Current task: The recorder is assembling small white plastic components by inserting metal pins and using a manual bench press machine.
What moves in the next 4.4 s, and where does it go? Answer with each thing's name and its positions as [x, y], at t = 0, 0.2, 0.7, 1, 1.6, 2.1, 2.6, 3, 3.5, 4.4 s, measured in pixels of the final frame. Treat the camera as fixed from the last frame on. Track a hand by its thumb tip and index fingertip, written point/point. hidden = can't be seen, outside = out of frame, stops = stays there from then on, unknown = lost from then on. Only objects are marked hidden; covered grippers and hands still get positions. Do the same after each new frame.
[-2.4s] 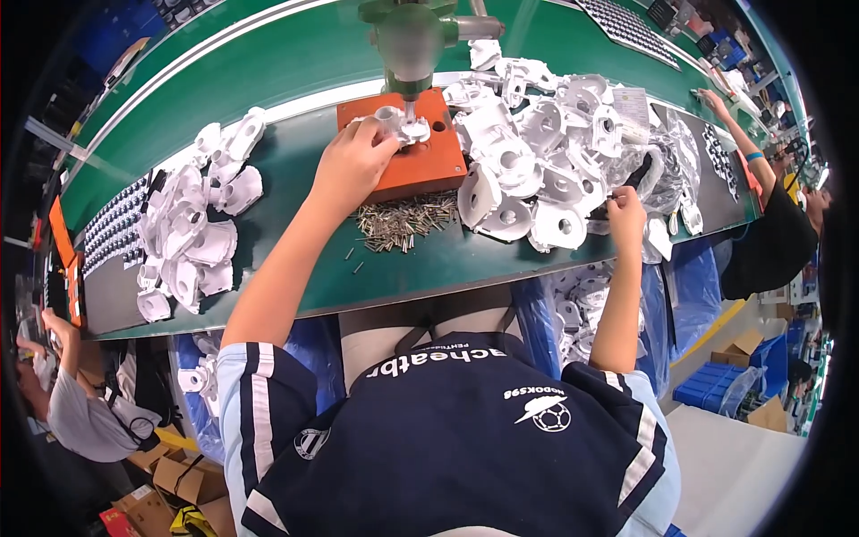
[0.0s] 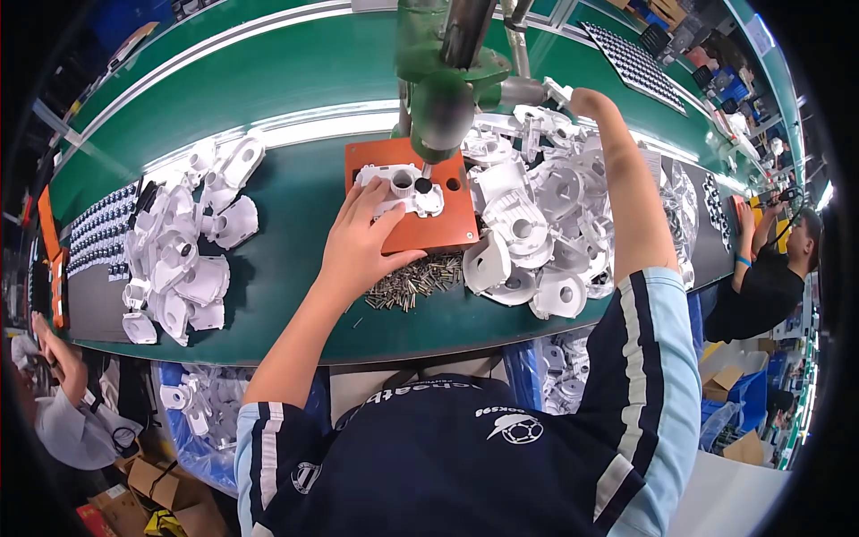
white plastic piece: [507, 111] [507, 111] [507, 111] [508, 110] [540, 116] hidden hidden hidden hidden hidden
small metal pin: hidden hidden hidden hidden hidden hidden [415, 256] [437, 235] [439, 174] [435, 168]
right hand: [578, 110]/[576, 108] [552, 95]/[549, 84] [547, 118]/[545, 120] [522, 112]/[519, 109] [555, 106]/[557, 102] [453, 286]/[451, 276] [432, 272]/[427, 264] [448, 233]/[442, 226] [450, 179]/[446, 175] [439, 165]/[436, 162]

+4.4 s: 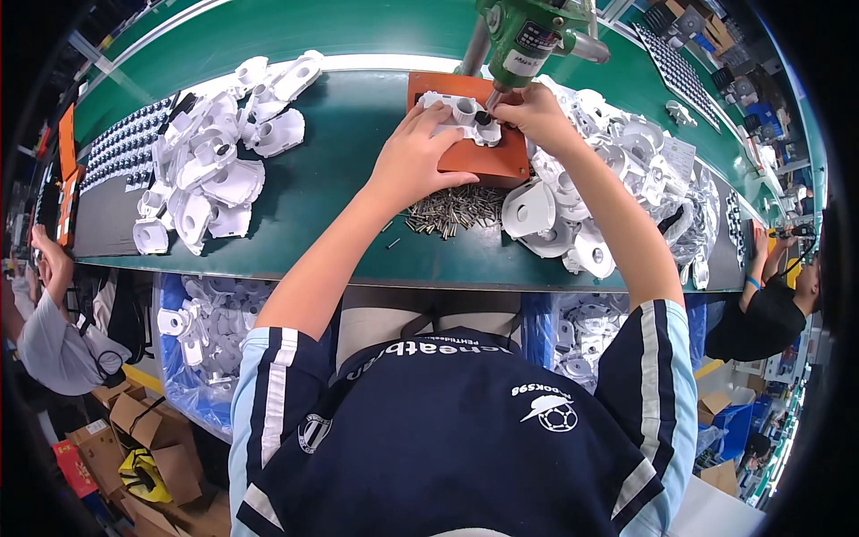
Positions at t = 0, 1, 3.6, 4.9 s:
white plastic housing with round socket: [462, 117] [461, 117] [483, 115] outside
white plastic housing shell: [298, 75] [298, 75] [298, 75] [313, 54]
left hand: [469, 175]/[458, 130] [469, 175]/[459, 132] [466, 122]/[466, 90] [328, 66]/[302, 38]
right hand: [495, 108]/[492, 106] [485, 108]/[489, 107] outside [600, 117]/[613, 84]

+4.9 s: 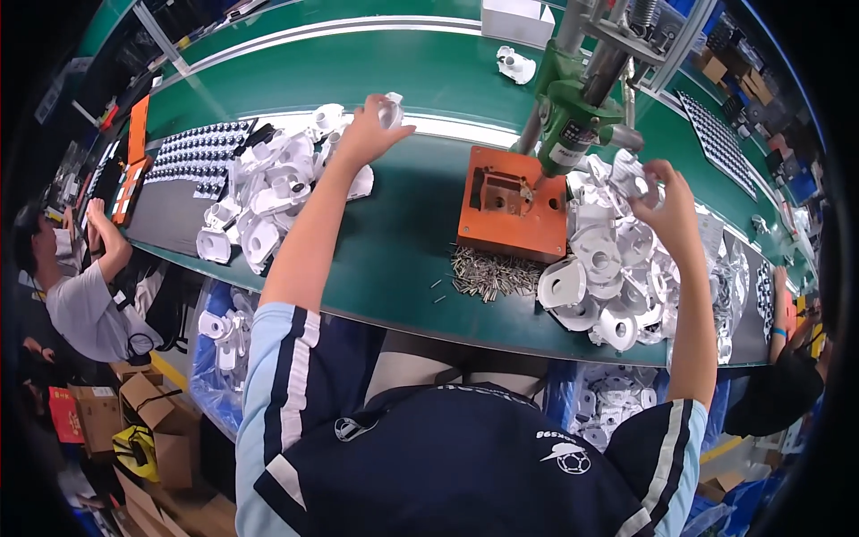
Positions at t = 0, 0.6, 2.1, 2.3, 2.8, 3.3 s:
white plastic housing shell: [388, 113] [452, 293] [535, 211] [545, 206] [513, 185] [519, 193]
white plastic cover with hole: [635, 180] [503, 289] hidden hidden hidden hidden
left hand: [401, 127]/[380, 96] [462, 256]/[485, 244] [518, 227]/[525, 219] [532, 228]/[540, 219] [504, 207]/[512, 199] [501, 206]/[500, 202]
right hand: [634, 199]/[648, 167] [500, 318]/[481, 285] [684, 290]/[688, 286] [718, 292]/[729, 285] [732, 293]/[734, 282] [713, 302]/[712, 288]

